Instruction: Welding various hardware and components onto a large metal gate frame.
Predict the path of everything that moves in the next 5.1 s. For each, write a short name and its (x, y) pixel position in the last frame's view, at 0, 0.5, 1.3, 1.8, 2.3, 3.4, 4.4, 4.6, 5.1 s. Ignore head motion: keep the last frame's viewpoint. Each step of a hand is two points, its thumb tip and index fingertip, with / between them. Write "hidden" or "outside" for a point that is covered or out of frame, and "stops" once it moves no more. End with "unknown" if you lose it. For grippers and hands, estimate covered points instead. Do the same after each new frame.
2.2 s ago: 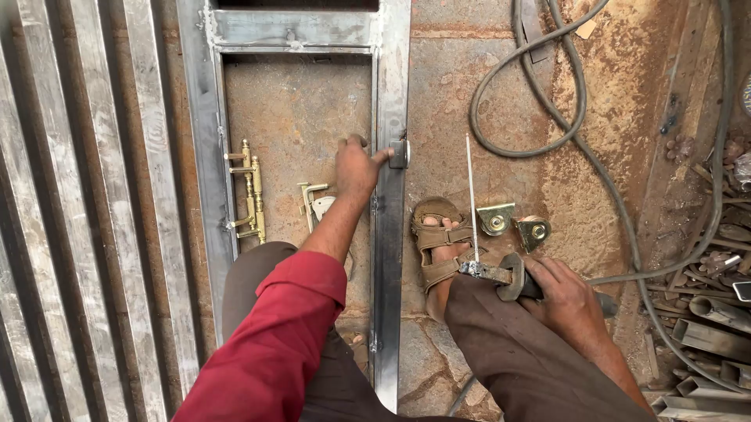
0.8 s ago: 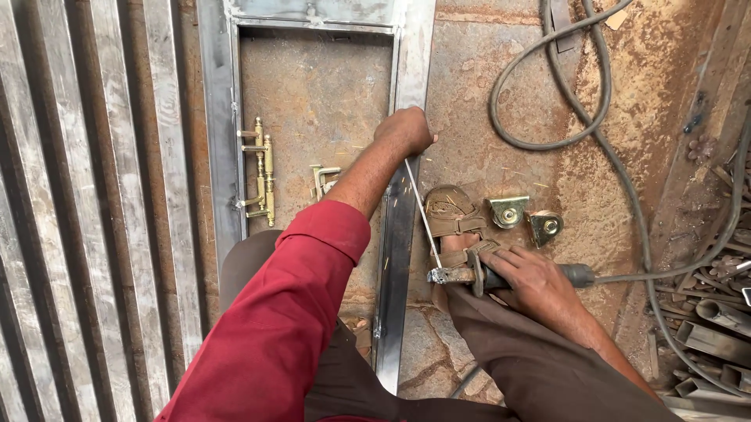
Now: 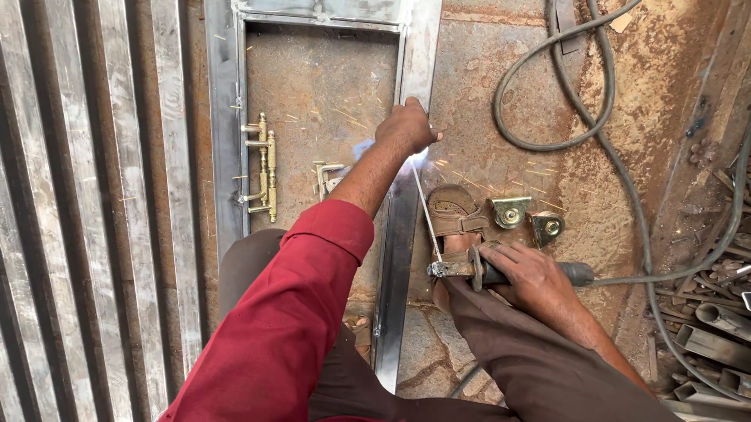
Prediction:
welding electrode holder with rod: (493, 271) (494, 271) (495, 269) (496, 268) (496, 266) (677, 267) (565, 96) (558, 100) (556, 102)
left hand: (441, 136)/(409, 108) (440, 139)/(406, 110) (440, 140)/(406, 110) (439, 140)/(406, 108) (439, 142)/(405, 112) (241, 193)/(175, 178) (246, 208)/(189, 199) (248, 210)/(192, 201) (250, 211)/(195, 201)
right hand: (492, 291)/(483, 247) (493, 290)/(485, 247) (493, 290)/(485, 240) (493, 292)/(485, 238) (492, 292)/(485, 237) outside/(737, 223) (555, 134)/(568, 68) (549, 138)/(560, 71) (548, 135)/(565, 69)

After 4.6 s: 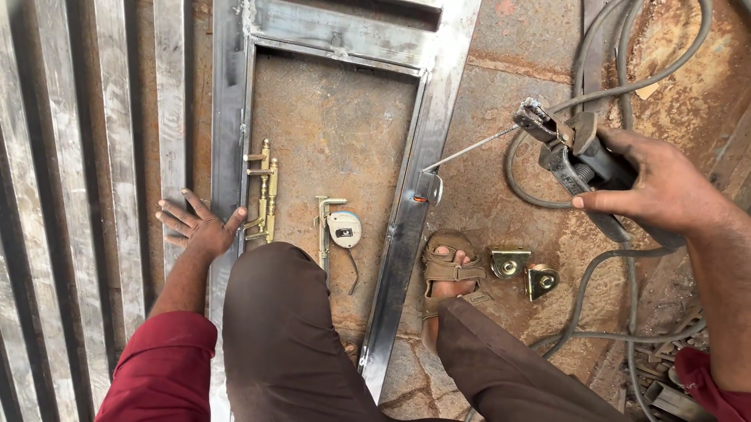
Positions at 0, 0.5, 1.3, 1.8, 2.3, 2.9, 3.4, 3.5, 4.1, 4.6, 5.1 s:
welding electrode holder with rod: (593, 166) (590, 166) (590, 159) (587, 159) stops
right hand: (578, 206)/(600, 134) (576, 200)/(603, 132) (584, 197)/(600, 132) (577, 195)/(588, 137) (580, 193)/(582, 144) (582, 192)/(589, 135) (581, 189)/(599, 127) (582, 189)/(600, 129) (580, 189)/(581, 136) (580, 191)/(602, 122) (578, 193)/(591, 133)

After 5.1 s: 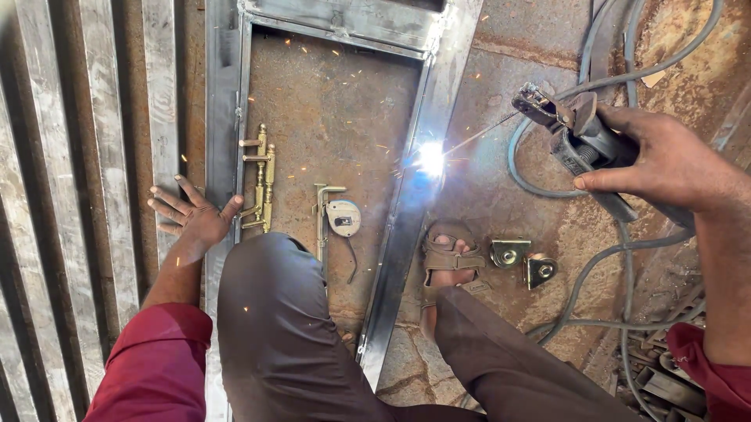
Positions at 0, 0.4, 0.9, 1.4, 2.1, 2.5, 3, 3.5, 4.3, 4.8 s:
welding electrode holder with rod: (591, 145) (594, 144) (666, 154) (497, 307) (484, 290) (482, 288) (484, 288) outside (568, 304) (535, 256)
brass pull handle: (269, 188) (269, 188) (269, 188) (269, 188) (269, 188) (269, 188) (269, 188) (269, 188) (269, 188) (210, 137)
left hand: (242, 198)/(177, 180) (242, 196)/(180, 177) (242, 193)/(177, 173) (238, 181)/(170, 160) (241, 180)/(169, 158) (241, 180)/(170, 158) (242, 179)/(172, 157) (246, 165)/(175, 138) (197, 195)/(166, 173) (226, 145)/(221, 131)
right hand: (583, 186)/(598, 123) (587, 184)/(620, 112) (623, 220)/(665, 144) (481, 336)/(484, 290) (468, 316)/(478, 274) (469, 318)/(479, 273) (462, 316)/(482, 269) outside (575, 316)/(592, 305) (402, 313)/(416, 279)

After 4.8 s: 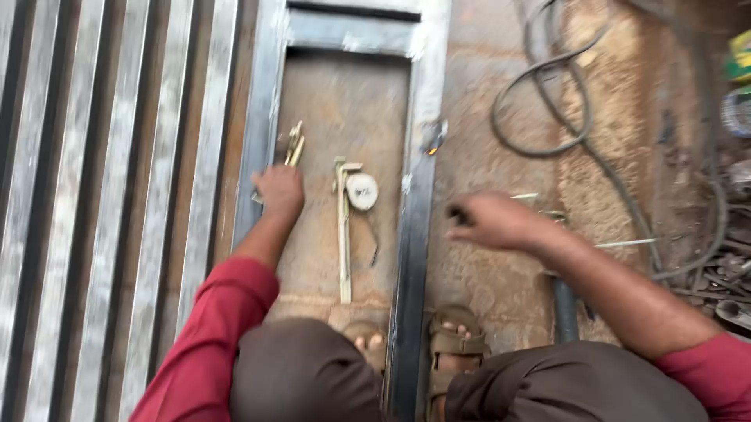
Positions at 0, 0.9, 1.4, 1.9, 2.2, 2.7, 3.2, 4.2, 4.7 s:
brass pull handle: (289, 158) (563, 136) (575, 131) (549, 134) (483, 181) (407, 178) (391, 177) (390, 163) (417, 183)
white tape measure: (361, 191) (361, 191) (361, 191) (361, 191) (361, 191) (361, 191) (361, 191) (388, 150) (402, 127)
left hand: (292, 178)/(288, 170) (222, 146)/(191, 117) (167, 165)/(132, 141) (185, 153)/(155, 131) (228, 130)/(218, 137) (414, 188)/(403, 188) (401, 172)/(400, 174) (386, 191)/(390, 183) (383, 106)/(390, 113)
right hand: (449, 239)/(454, 220) (542, 158)/(544, 152) (536, 147)/(548, 144) (527, 157)/(531, 164) (473, 202)/(479, 194) (396, 213)/(406, 191) (371, 139)/(364, 120) (341, 166)/(325, 144) (409, 112)/(392, 107)

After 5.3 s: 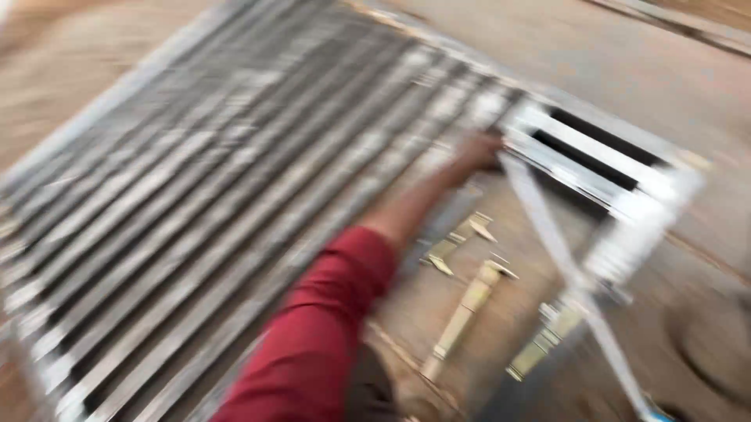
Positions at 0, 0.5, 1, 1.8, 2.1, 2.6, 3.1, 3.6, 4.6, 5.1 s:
brass pull handle: (548, 338) (548, 338) (553, 323) (573, 309) (579, 306) (579, 307) (577, 309) (570, 307) (553, 308) (535, 308)
white tape measure: (542, 318) (552, 402) (516, 366) (496, 361) (500, 364) (508, 371) (509, 375) (526, 375) (556, 402) (556, 402)
left hand: (495, 144)/(496, 147) (521, 303)/(506, 292) (534, 333)/(520, 322) (536, 326)/(520, 319) (540, 322)/(525, 317) (543, 322)/(527, 317) (543, 327)/(526, 322) (539, 328)/(526, 321) (535, 333)/(517, 329) (534, 341)/(521, 331)
right hand: (570, 400)/(573, 380) (559, 391)/(577, 382) (536, 347)/(552, 345) (532, 348)/(546, 334) (536, 350)/(543, 333) (539, 351)/(536, 334) (536, 354)/(532, 336) (548, 354)/(546, 340) outside outside

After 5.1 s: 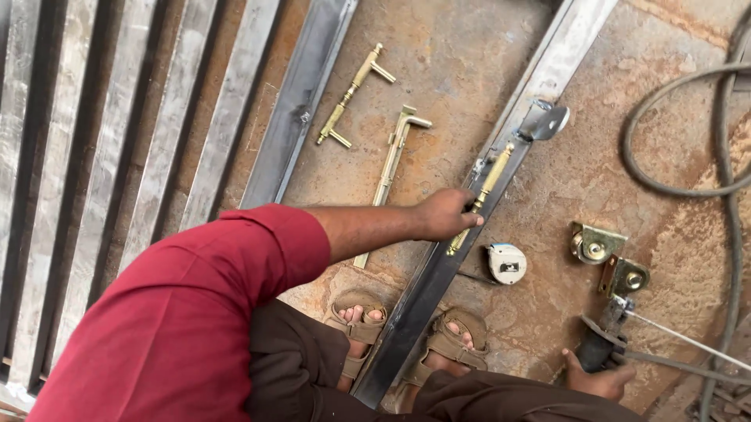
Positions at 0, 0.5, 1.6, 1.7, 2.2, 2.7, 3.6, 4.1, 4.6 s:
welding electrode holder with rod: (600, 343) (614, 354) (569, 319) (567, 312) (552, 296) (555, 295) (559, 270) (557, 293) (554, 292)
right hand: (567, 353)/(617, 366) (573, 370)/(616, 371) (533, 338)/(576, 301) (531, 327)/(571, 292) (526, 309)/(553, 277) (525, 309)/(553, 279) (510, 277)/(565, 257) (530, 308)/(560, 274) (533, 306)/(556, 272)

